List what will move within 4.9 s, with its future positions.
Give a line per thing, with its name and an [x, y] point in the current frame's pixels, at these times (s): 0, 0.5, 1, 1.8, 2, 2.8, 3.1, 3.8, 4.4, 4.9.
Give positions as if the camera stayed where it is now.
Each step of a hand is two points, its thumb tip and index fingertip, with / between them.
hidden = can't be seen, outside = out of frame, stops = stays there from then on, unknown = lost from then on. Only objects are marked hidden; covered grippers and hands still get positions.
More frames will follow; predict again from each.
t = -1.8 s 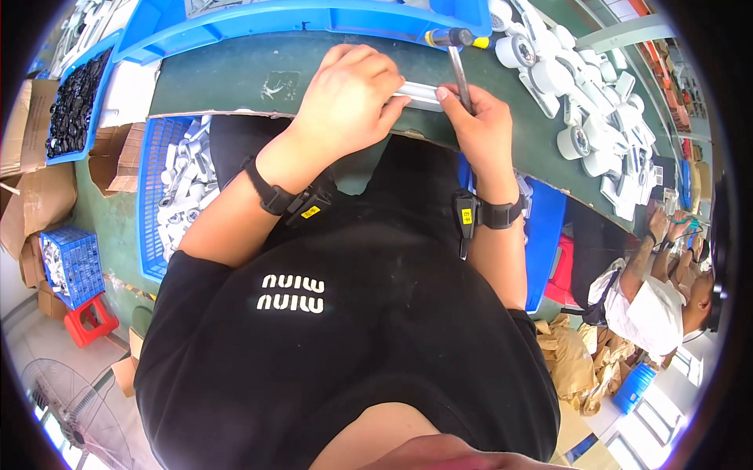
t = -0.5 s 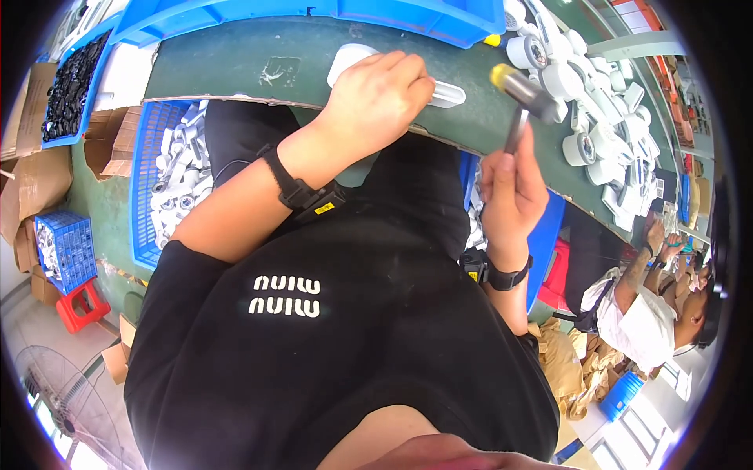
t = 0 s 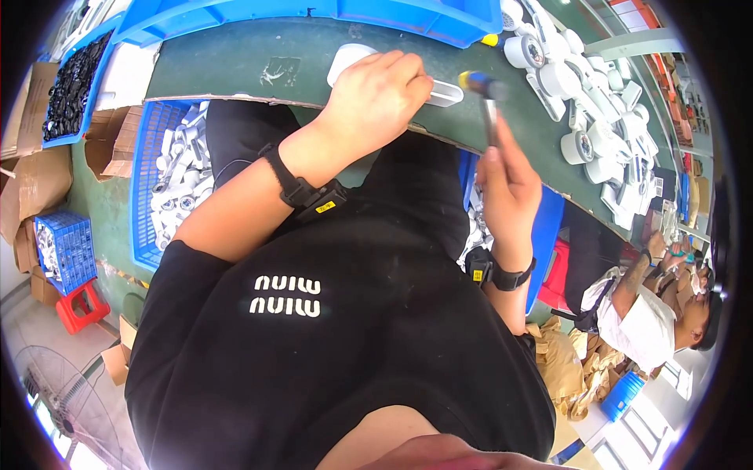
small mallet with yellow tip and black grip: [489, 113] [506, 110] [508, 80] [458, 70] [444, 70] [421, 57] [389, 64] [497, 77] [504, 81] [501, 92]
white handheld mini fan: [394, 80] [415, 85] [407, 69] [409, 69] [410, 68] [408, 67] [407, 68] [407, 34] [400, 78] [400, 81]
left hand: [415, 88]/[418, 87] [399, 116]/[427, 111] [371, 71]/[380, 56] [376, 66]/[376, 32] [377, 67]/[373, 29] [381, 69]/[367, 29] [383, 73]/[364, 26] [401, 46]/[422, 11] [441, 103]/[441, 86] outside
right hand: [487, 149]/[492, 113] [487, 154]/[505, 113] [499, 123]/[515, 74] [460, 111]/[466, 63] [446, 121]/[442, 71] [424, 103]/[421, 57] [417, 99]/[414, 51] [494, 110]/[502, 76] [487, 119]/[504, 80] [478, 123]/[478, 105]

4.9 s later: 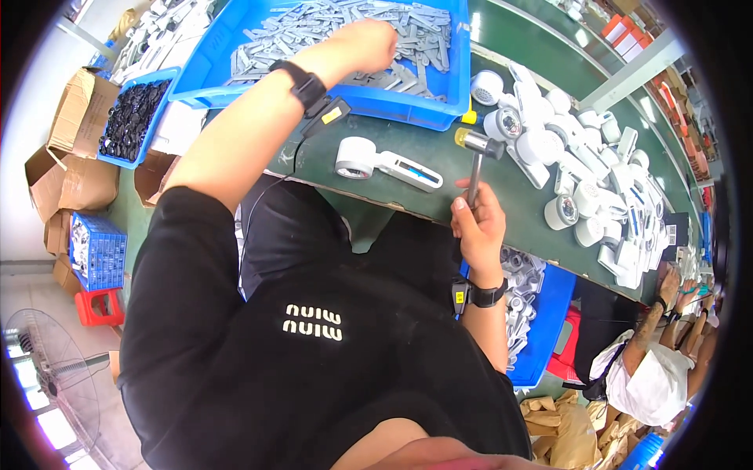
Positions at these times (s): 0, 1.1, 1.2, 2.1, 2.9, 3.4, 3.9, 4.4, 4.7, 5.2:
small mallet with yellow tip and black grip: [476, 168] [490, 153] [490, 153] [464, 149] [456, 150] [464, 202] [492, 197] [479, 192] [484, 198] [490, 206]
white handheld mini fan: [387, 164] [401, 164] [400, 164] [401, 168] [402, 168] [396, 166] [396, 165] [398, 170] [389, 175] [441, 170]
left hand: [385, 55]/[385, 49] [408, 163]/[413, 144] [406, 158]/[408, 137] [405, 178]/[395, 165] [410, 180]/[411, 173] [408, 178]/[410, 173] [407, 174]/[417, 167] [421, 217]/[441, 206] [425, 202]/[448, 177] [405, 212]/[422, 182]
right hand: [455, 199]/[456, 182] [456, 171]/[451, 170] [457, 171]/[452, 170] [443, 173]/[445, 173] [438, 177]/[443, 173] [465, 235]/[470, 199] [470, 228]/[484, 190] [468, 221]/[484, 188] [472, 226]/[489, 193] [477, 232]/[494, 200]

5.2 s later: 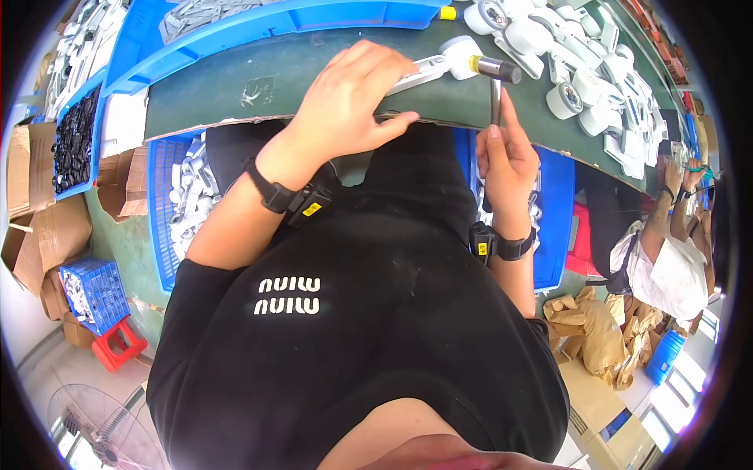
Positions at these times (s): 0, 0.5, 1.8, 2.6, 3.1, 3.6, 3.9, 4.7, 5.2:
small mallet with yellow tip and black grip: [495, 99] [495, 85] [475, 81] [499, 80] [485, 81] [453, 83] [459, 78] [434, 88] [433, 90]
left hand: [405, 120]/[419, 82] [406, 82]/[398, 50] [420, 90]/[410, 73] [434, 81]/[422, 48] [435, 80]/[419, 53] [432, 81]/[415, 48] [420, 84]/[409, 45] [420, 87]/[394, 41] [418, 87]/[388, 37]
right hand: [487, 128]/[497, 92] [490, 123]/[500, 70] [475, 112]/[476, 70] [492, 111]/[500, 65] [481, 117]/[477, 77] [470, 116]/[456, 76] [474, 115]/[465, 73] [446, 123]/[431, 81] [447, 125]/[429, 82]

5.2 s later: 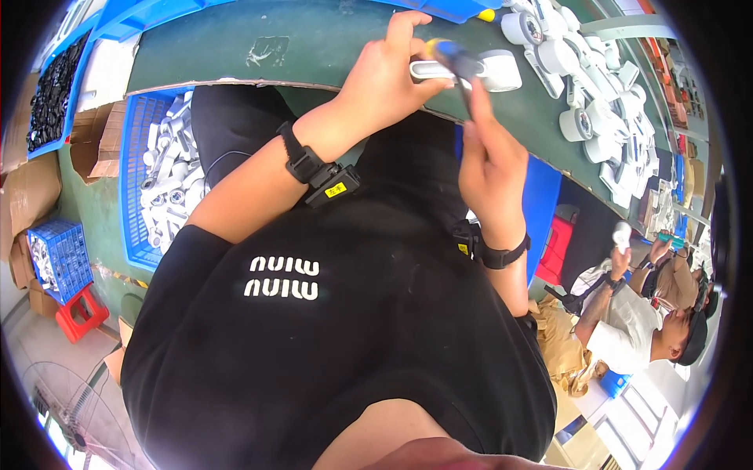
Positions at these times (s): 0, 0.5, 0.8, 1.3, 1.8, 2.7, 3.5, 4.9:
small mallet with yellow tip and black grip: [464, 89] [537, 106] [543, 105] [527, 87] [515, 66] [582, 76] [492, 94] [523, 73]
white handheld mini fan: [468, 70] [469, 72] [469, 72] [445, 71] [120, 166] hidden hidden hidden
white handheld mini fan: hidden hidden hidden hidden hidden [571, 53] [449, 57] [436, 57]
gray plastic cover strip: [433, 69] [444, 73] [444, 73] [413, 72] hidden hidden hidden hidden
left hand: [443, 81]/[425, 24] [445, 83]/[442, 65] [445, 82]/[444, 65] [412, 81]/[409, 67] [116, 174]/[111, 172] outside [347, 237]/[290, 216] outside
right hand: [468, 127]/[463, 80] [515, 138]/[528, 103] [519, 138]/[539, 103] [513, 119]/[534, 85] [512, 83]/[513, 77] [550, 60]/[586, 67] [454, 88]/[455, 90] [485, 85]/[490, 64]

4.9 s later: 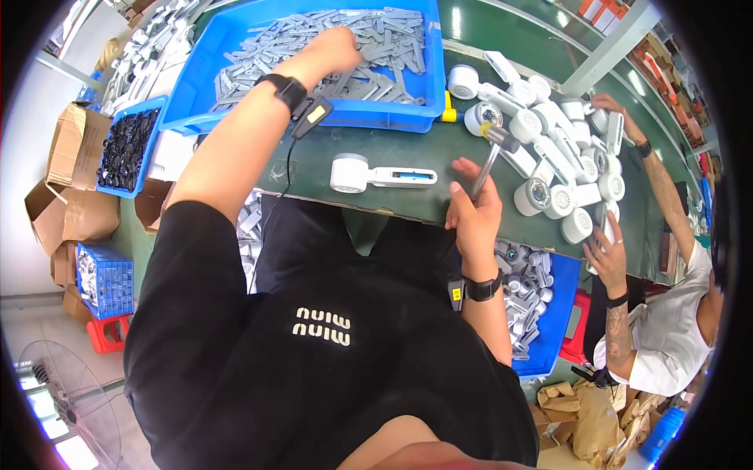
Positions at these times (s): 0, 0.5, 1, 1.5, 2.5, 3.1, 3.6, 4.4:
small mallet with yellow tip and black grip: [488, 164] [493, 165] [496, 157] [480, 144] [454, 145] [492, 195] [480, 190] [477, 169]
gray plastic cover strip: hidden hidden [423, 161] [415, 170] [420, 173] [422, 176] [420, 175] [374, 165]
left hand: [361, 54]/[355, 45] [358, 48]/[357, 46] [396, 151]/[399, 145] [396, 179]/[395, 151] [409, 186]/[405, 175] [402, 180]/[405, 179] [404, 180]/[409, 172] [370, 177]/[370, 160]
right hand: [452, 184]/[460, 163] [458, 182]/[462, 162] [465, 175]/[461, 153] [448, 164]/[446, 165] [431, 172]/[431, 172] [479, 230]/[494, 193] [464, 227]/[473, 190] [444, 205]/[456, 161]

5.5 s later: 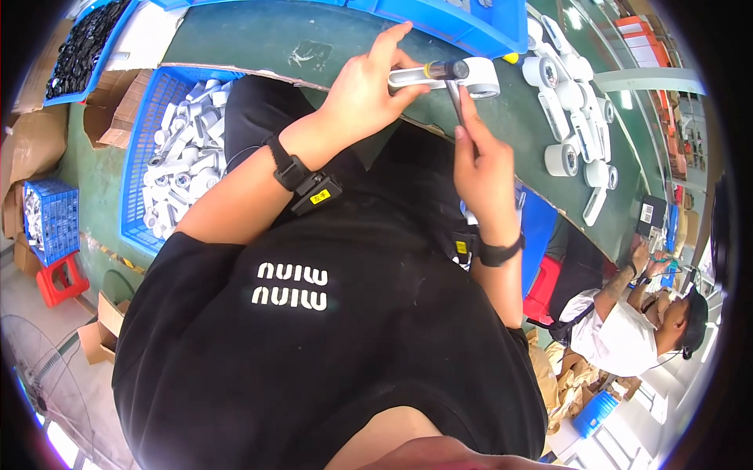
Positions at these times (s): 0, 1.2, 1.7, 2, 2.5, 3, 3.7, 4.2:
small mallet with yellow tip and black grip: [455, 99] hidden [512, 128] stops
white handheld mini fan: [447, 78] [414, 60] [388, 38] [372, 41] [371, 39] [365, 37] [435, 75] [415, 77]
left hand: [422, 90]/[406, 23] [392, 68]/[394, 49] [378, 60]/[365, 27] [360, 64]/[357, 29] [365, 77]/[360, 35] [354, 63]/[349, 26] [425, 82]/[415, 66] [426, 104]/[434, 105]
right hand: [465, 130]/[467, 89] [539, 154]/[548, 123] [419, 226]/[410, 217] [383, 206]/[393, 208] [370, 172]/[377, 167] [385, 188]/[396, 175] [521, 236]/[526, 227] [443, 122]/[455, 95]

